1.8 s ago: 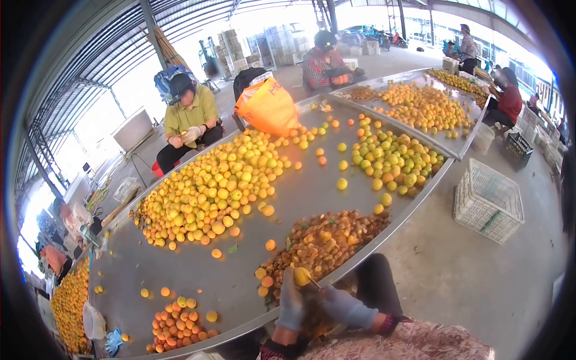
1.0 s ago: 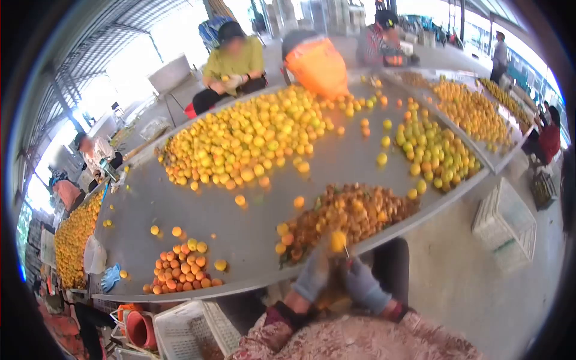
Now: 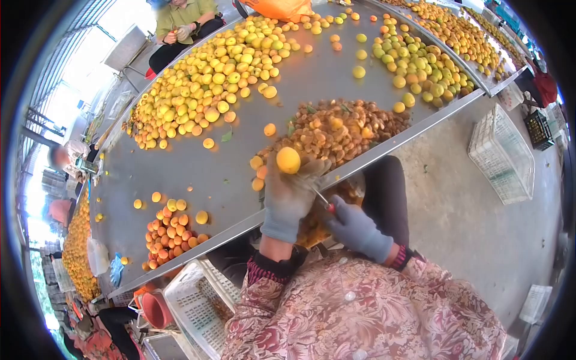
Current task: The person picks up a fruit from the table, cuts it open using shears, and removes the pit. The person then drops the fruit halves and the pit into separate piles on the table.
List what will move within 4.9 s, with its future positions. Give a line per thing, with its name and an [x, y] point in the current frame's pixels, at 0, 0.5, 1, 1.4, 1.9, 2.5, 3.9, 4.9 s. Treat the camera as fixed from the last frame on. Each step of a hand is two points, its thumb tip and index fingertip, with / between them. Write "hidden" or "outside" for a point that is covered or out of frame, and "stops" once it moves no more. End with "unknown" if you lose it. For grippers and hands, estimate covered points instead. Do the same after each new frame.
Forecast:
curved knife with red handle: [328, 205] [347, 166] [342, 163] [338, 152] [360, 148] [392, 143] [371, 127] [349, 134]
large yellow apricot: [288, 160] [319, 184] [323, 184] [300, 171] [274, 156] [297, 187] [318, 166] [316, 215]
left hand: [271, 154]/[307, 156] [316, 185]/[310, 172] [325, 191]/[316, 163] [330, 165]/[315, 163] [256, 146]/[279, 139] [274, 180]/[299, 162] [302, 156]/[317, 162] [316, 205]/[323, 207]
right hand: [324, 218]/[333, 205] [331, 170]/[325, 176] [332, 162]/[320, 175] [323, 146]/[317, 161] [341, 128]/[325, 138] [371, 139]/[356, 131] [353, 116]/[346, 110] [334, 140]/[332, 136]

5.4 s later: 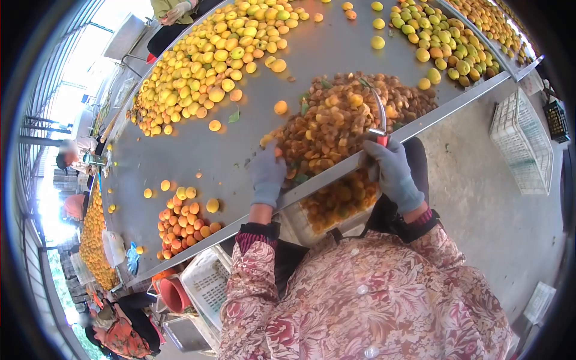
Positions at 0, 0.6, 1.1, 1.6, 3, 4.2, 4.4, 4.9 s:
curved knife with red handle: [383, 136] [344, 202] [344, 207] [332, 193] [353, 159] [378, 175] [362, 161] [327, 147]
reddish apricot: [277, 152] [287, 171] [295, 184] [305, 169] [321, 180] [299, 153] [298, 155] [310, 153]
left hand: [279, 159]/[271, 143] [296, 183]/[281, 153] [301, 194]/[291, 166] [289, 174]/[315, 154] [311, 177]/[321, 159] [300, 158]/[317, 144] [309, 166]/[316, 159] [309, 159]/[310, 142]
right hand: [367, 139]/[362, 139] [336, 213]/[330, 200] [340, 226]/[343, 207] [330, 207]/[340, 195] [336, 170]/[332, 170] [365, 179]/[364, 184] [344, 166]/[343, 173] [313, 154]/[313, 149]

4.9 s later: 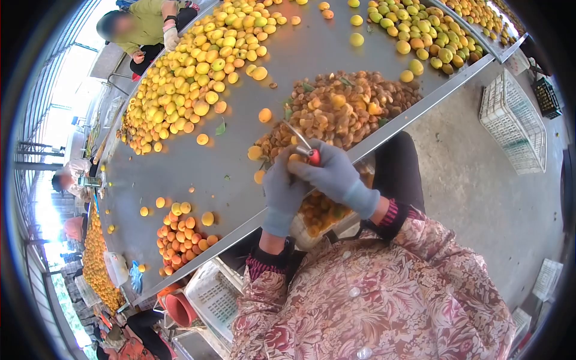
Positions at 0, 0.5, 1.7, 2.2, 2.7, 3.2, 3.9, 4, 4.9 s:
curved knife with red handle: [311, 152] [307, 154] [350, 121] [315, 205] [317, 209] [318, 197] [314, 176] [314, 178] [316, 182]
small orange apricot: [259, 176] [259, 176] [259, 175] [259, 188] [270, 203] [269, 199] [275, 175] [281, 174] [287, 162]
left hand: [296, 165]/[294, 148] [299, 167]/[287, 141] [262, 180]/[255, 169] [268, 194]/[255, 169] [268, 209]/[277, 186] [266, 202]/[275, 184] [271, 172]/[281, 155] [275, 171]/[288, 157] [272, 161]/[307, 157]
right hand: [298, 160]/[298, 156] [295, 166]/[298, 152] [335, 129]/[330, 129] [308, 219]/[306, 204] [324, 222]/[310, 198] [324, 214]/[317, 205] [314, 192]/[311, 182] [316, 195]/[311, 178] [315, 195]/[321, 181]

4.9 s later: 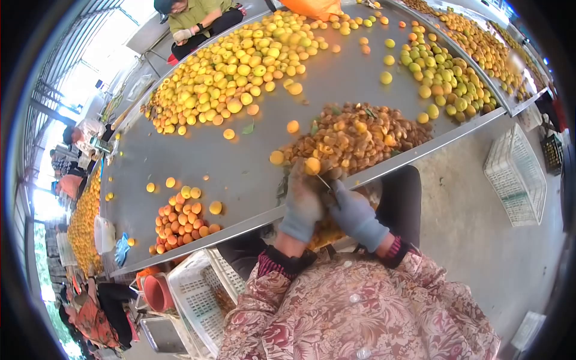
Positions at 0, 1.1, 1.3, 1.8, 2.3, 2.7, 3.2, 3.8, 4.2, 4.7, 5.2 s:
curved knife with red handle: [330, 190] [342, 162] [344, 160] [351, 177] [360, 197] [367, 187] [375, 190] [373, 193] [351, 194] [345, 213] [346, 212]
small orange apricot: [311, 166] [309, 170] [308, 171] [292, 170] [294, 163] hidden hidden hidden hidden hidden hidden
yellow-orange apricot: [276, 157] [276, 157] [276, 157] [276, 157] [276, 157] [276, 157] [276, 157] [278, 159] [288, 159] [298, 172] [304, 176]
left hand: [297, 163]/[328, 166] [307, 172]/[316, 161] [294, 169]/[311, 152] [278, 168]/[301, 156] [284, 154]/[297, 162] [292, 157]/[299, 156] [311, 184]/[319, 185] [280, 166]/[277, 152] [273, 163]/[300, 147] [281, 171]/[314, 163] [285, 178]/[304, 163]
right hand: [327, 200]/[335, 190] [329, 176]/[320, 171] [338, 158]/[323, 164] [342, 183]/[331, 189] [349, 209]/[347, 203] [361, 199]/[354, 196] [369, 188]/[355, 197] [361, 199]/[359, 199] [343, 198]/[334, 199] [332, 219]/[330, 215] [339, 223]/[350, 219]

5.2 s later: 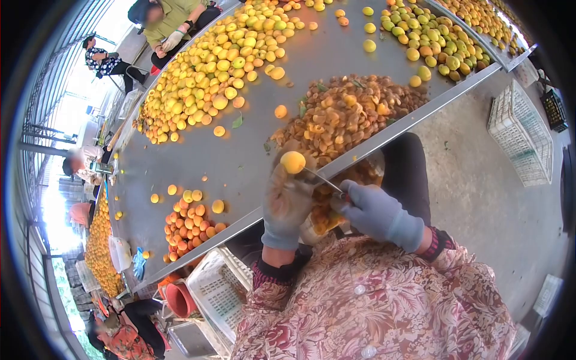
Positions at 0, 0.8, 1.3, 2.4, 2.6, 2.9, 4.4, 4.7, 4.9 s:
curved knife with red handle: [343, 193] [335, 195] [331, 193] [341, 199] [341, 198] [338, 198] [342, 185] [339, 188] [335, 191]
yellow-orange apricot: [292, 162] [292, 168] [299, 169] [294, 175] [296, 177] [296, 175] [313, 169] [313, 169] [306, 163]
left hand: [272, 168]/[290, 148] [274, 168]/[293, 150] [279, 165]/[302, 157] [275, 165]/[311, 171] [275, 166]/[313, 173] [282, 163]/[312, 171] [297, 172]/[319, 156] [307, 171]/[321, 157] [292, 161]/[322, 152]
right hand: [337, 206]/[349, 200] [338, 209]/[348, 196] [335, 207]/[345, 194] [341, 212]/[353, 201] [339, 213]/[352, 201] [337, 211]/[347, 198] [332, 195]/[332, 199] [329, 201]/[340, 199] [328, 202]/[341, 197]

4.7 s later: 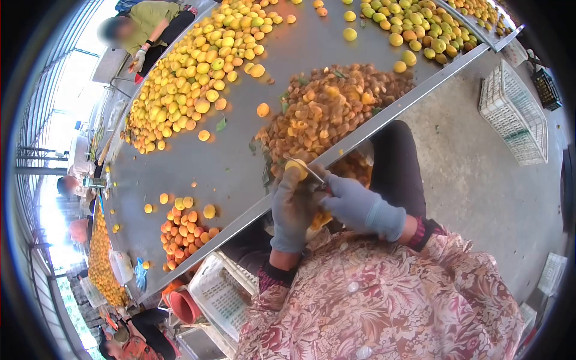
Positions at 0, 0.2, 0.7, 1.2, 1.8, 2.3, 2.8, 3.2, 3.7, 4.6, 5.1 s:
curved knife with red handle: [325, 185] [322, 189] [323, 187] [321, 180] [326, 154] [325, 164] [330, 132] [348, 135] [359, 142] [368, 115] [381, 109]
yellow-orange apricot: [296, 169] [289, 163] [292, 162] [296, 160] [303, 171] [309, 182] [283, 159] [281, 166] [278, 174] [318, 177] [311, 169]
left hand: [290, 171]/[304, 156] [274, 162]/[304, 150] [275, 160]/[306, 153] [278, 154]/[315, 163] [309, 176]/[301, 168] [321, 183]/[301, 172] [266, 144]/[292, 161] [264, 161]/[292, 159] [261, 174]/[287, 159] [306, 155]/[328, 176] [302, 157]/[323, 162]
right hand: [315, 200]/[328, 196] [315, 201]/[328, 194] [319, 200]/[332, 187] [318, 192]/[329, 180] [310, 159]/[308, 169] [310, 160]/[308, 173] [312, 138]/[312, 160] [337, 136]/[329, 155] [340, 150]/[340, 152] [342, 109]/[319, 102] [354, 107]/[334, 94]

